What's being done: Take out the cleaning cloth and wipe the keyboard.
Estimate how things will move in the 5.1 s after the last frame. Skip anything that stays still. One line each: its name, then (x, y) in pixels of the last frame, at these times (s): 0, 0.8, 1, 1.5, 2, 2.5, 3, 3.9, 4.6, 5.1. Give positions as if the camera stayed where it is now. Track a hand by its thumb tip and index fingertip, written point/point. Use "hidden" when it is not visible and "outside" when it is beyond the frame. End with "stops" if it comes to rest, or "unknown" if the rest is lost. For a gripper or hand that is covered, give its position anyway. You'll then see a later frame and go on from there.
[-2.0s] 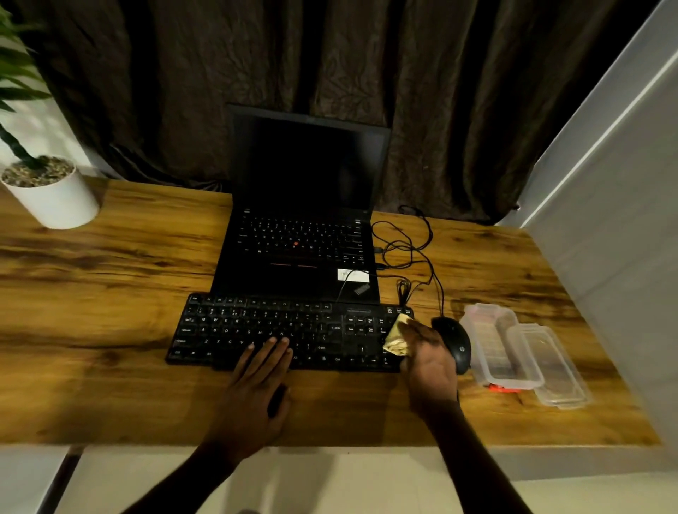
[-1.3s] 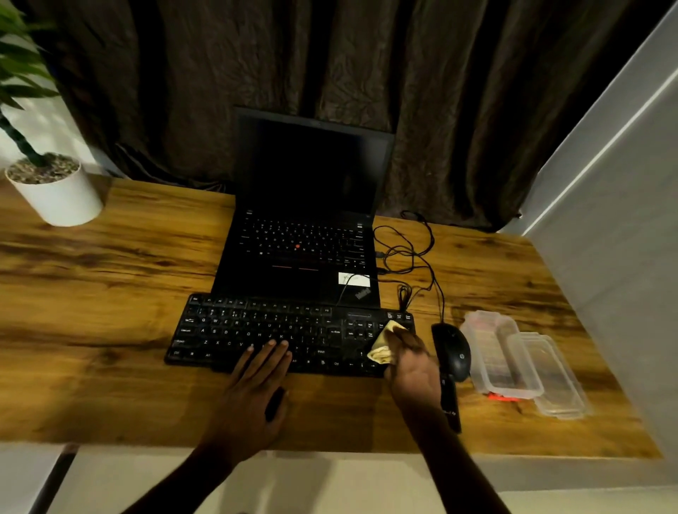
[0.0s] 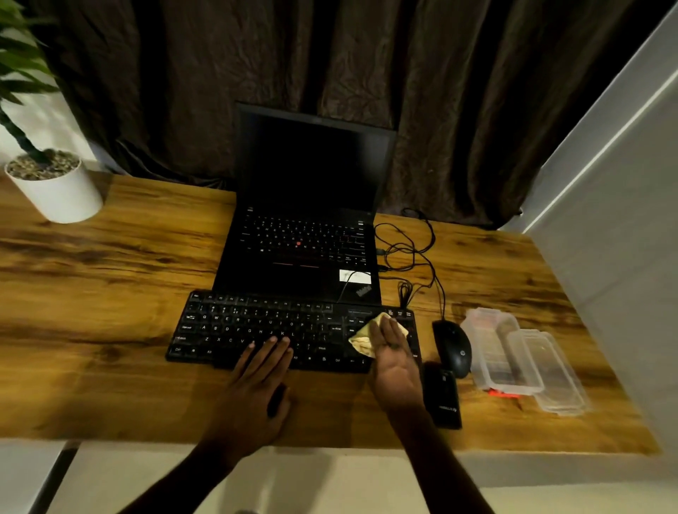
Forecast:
yellow cleaning cloth: (374, 334) (380, 341) (364, 339) (341, 326) (267, 309) (279, 318) (246, 316) (244, 331) (212, 354) (283, 361)
left hand: (291, 389)/(289, 351) (291, 388)/(289, 352) (291, 390)/(288, 352) (205, 340)/(188, 298) (190, 361)/(177, 299) (196, 361)/(184, 305) (197, 363)/(186, 306) (196, 363)/(180, 295) (189, 361)/(186, 301) (196, 364)/(181, 299)
right hand: (384, 356)/(385, 312) (365, 374)/(384, 330) (368, 361)/(372, 321) (324, 341)/(352, 318) (255, 335)/(274, 315) (276, 359)/(279, 312) (240, 345)/(253, 315) (234, 363)/(242, 323) (213, 374)/(215, 344) (272, 406)/(285, 351)

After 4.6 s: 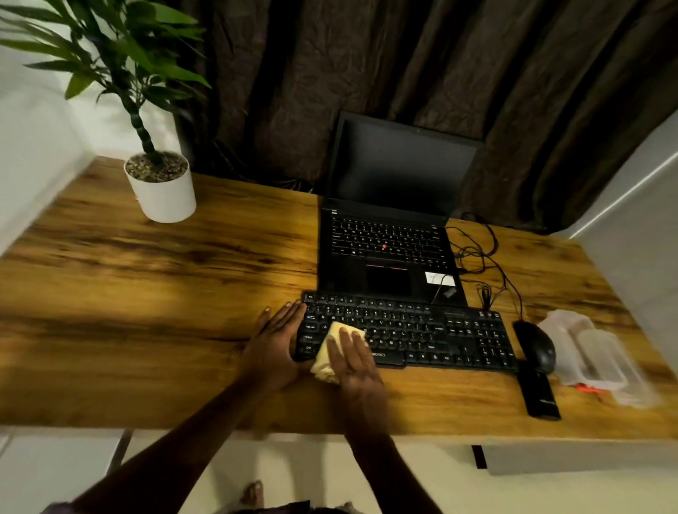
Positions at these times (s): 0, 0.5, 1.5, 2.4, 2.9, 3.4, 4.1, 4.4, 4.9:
yellow cleaning cloth: (335, 351) (390, 357) (416, 365) (439, 350) (411, 364) (431, 342) (509, 343) (558, 339) (528, 343)
left hand: (323, 357)/(303, 301) (327, 361)/(300, 300) (329, 353)/(302, 305) (350, 357)/(315, 305) (392, 345)/(348, 306) (489, 341)/(479, 347) (566, 377)/(543, 340) (593, 371)/(583, 341) (564, 358)/(593, 337)
right hand: (339, 370)/(336, 342) (383, 399)/(398, 349) (438, 397)/(441, 355) (470, 416)/(472, 361) (478, 389)/(456, 353) (511, 376)/(486, 340) (570, 361)/(581, 347) (617, 351)/(633, 349) (590, 355)/(591, 342)

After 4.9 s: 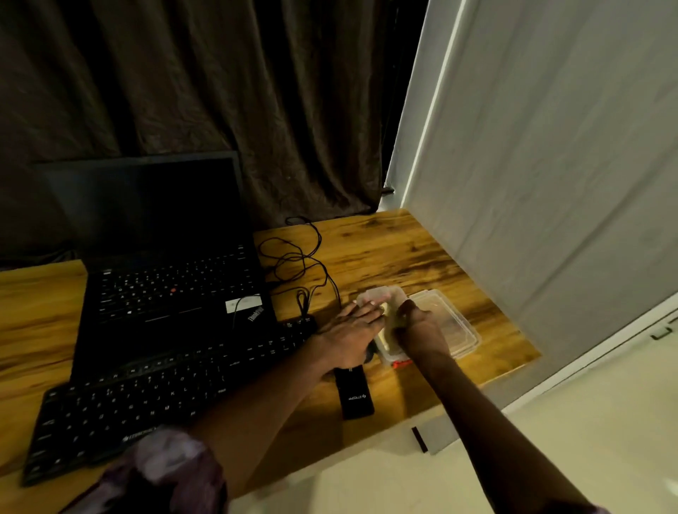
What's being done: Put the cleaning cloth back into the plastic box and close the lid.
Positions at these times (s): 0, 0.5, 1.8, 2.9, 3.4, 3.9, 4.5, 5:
flat black rectangular device: (354, 390) (354, 390) (394, 318) (389, 327) stops
clear plastic lid: (445, 323) (445, 323) (445, 323) (438, 317) (443, 294) (393, 308) (388, 322) (389, 324)
left hand: (363, 344)/(387, 310) (357, 338)/(383, 313) (355, 337)/(364, 295) (364, 329)/(373, 298) (363, 322)/(372, 297) (363, 315)/(364, 284) (380, 319)/(371, 301) (392, 327)/(379, 301)
right hand: (398, 326)/(401, 311) (397, 324)/(401, 310) (383, 323)/(399, 303) (435, 323)/(440, 327) (447, 311)/(456, 307) (433, 299)/(422, 306) (417, 323)/(416, 315) (425, 326)/(432, 312)

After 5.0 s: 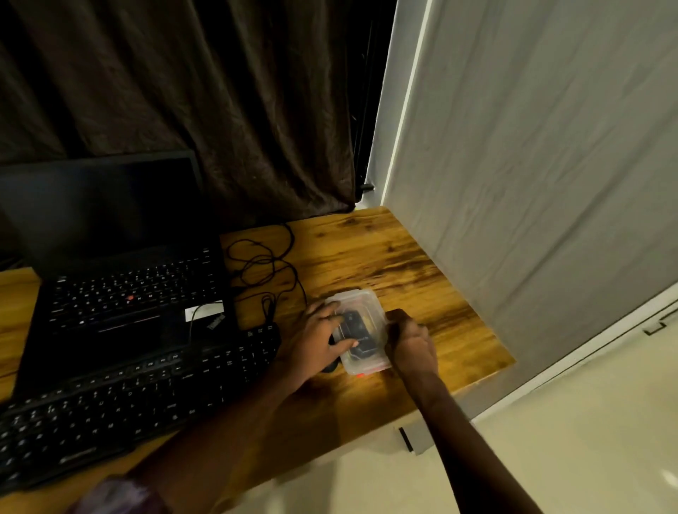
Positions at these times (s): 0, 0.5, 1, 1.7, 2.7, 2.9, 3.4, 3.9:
left hand: (356, 336)/(345, 307) (333, 298)/(332, 299) (327, 303)/(328, 301) (364, 333)/(338, 294) (365, 332)/(335, 291) (364, 331)/(330, 291) (346, 317)/(339, 303) (346, 319)/(340, 299)
right hand: (392, 334)/(400, 318) (388, 337)/(398, 323) (382, 333)/(385, 321) (400, 344)/(392, 359) (389, 353)/(393, 338) (387, 353)/(392, 340) (384, 352)/(393, 336) (380, 368)/(395, 333)

